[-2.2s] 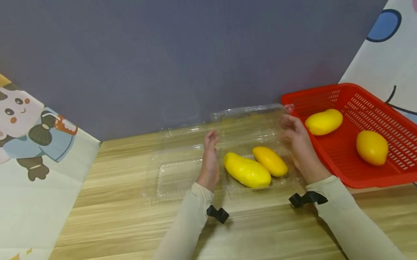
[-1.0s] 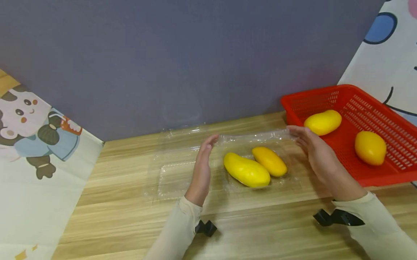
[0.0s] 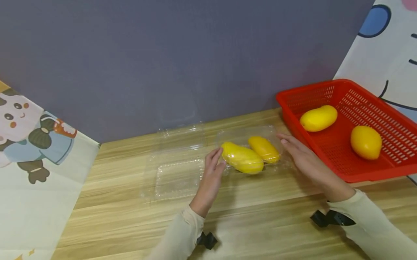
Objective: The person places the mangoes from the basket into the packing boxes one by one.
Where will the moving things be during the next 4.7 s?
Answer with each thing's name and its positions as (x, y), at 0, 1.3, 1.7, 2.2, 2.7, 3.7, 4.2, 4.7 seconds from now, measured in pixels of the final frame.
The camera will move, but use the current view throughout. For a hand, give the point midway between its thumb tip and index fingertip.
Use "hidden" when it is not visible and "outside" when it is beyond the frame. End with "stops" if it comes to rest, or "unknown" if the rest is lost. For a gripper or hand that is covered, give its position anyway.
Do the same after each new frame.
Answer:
left hand: (225, 154) (223, 168) (226, 175) stops
right hand: (283, 136) (289, 152) (288, 160) stops

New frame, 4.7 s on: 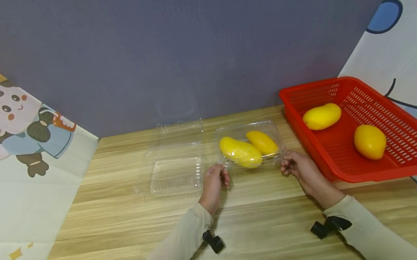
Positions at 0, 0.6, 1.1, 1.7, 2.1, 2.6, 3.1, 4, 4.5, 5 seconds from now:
clear plastic clamshell box with two mangoes: (250, 145) (249, 144) (248, 144) (246, 134) (242, 126) (241, 120) stops
left hand: (227, 171) (226, 171) (226, 171) (227, 158) (227, 147) (225, 139) (224, 136) (246, 152) (175, 153) (131, 155)
right hand: (289, 159) (286, 157) (287, 156) (282, 146) (277, 135) (274, 127) (272, 127) (268, 142) (267, 146) (268, 146)

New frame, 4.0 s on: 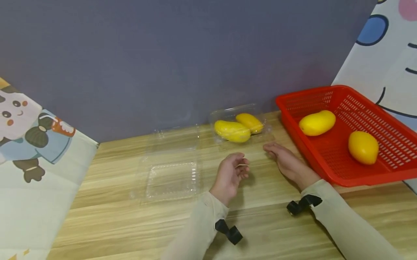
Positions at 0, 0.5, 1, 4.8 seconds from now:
left hand: (243, 156) (174, 157) (130, 159) (156, 175)
right hand: (265, 147) (264, 150) (265, 151) (321, 122)

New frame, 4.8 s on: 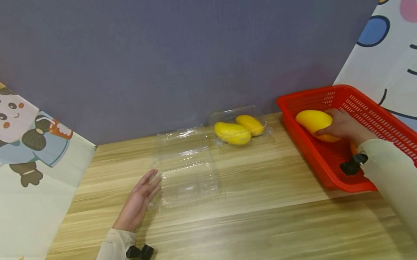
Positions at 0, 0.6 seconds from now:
large curved yellow mango: (319, 125) (322, 139)
right hand: (323, 124) (315, 129)

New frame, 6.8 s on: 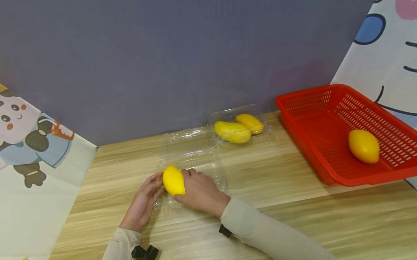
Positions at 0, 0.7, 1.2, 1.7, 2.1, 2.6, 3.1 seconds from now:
right hand: (180, 187) (180, 186) (180, 182) (208, 160) (257, 143) (302, 126) (344, 128)

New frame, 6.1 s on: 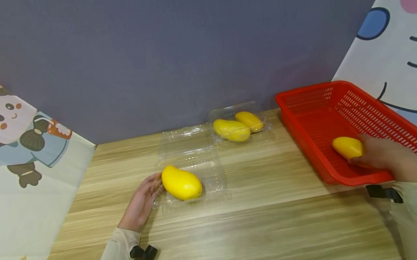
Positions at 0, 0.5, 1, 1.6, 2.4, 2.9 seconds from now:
plump orange-yellow mango: hidden hidden hidden (333, 132) (290, 142) (258, 152)

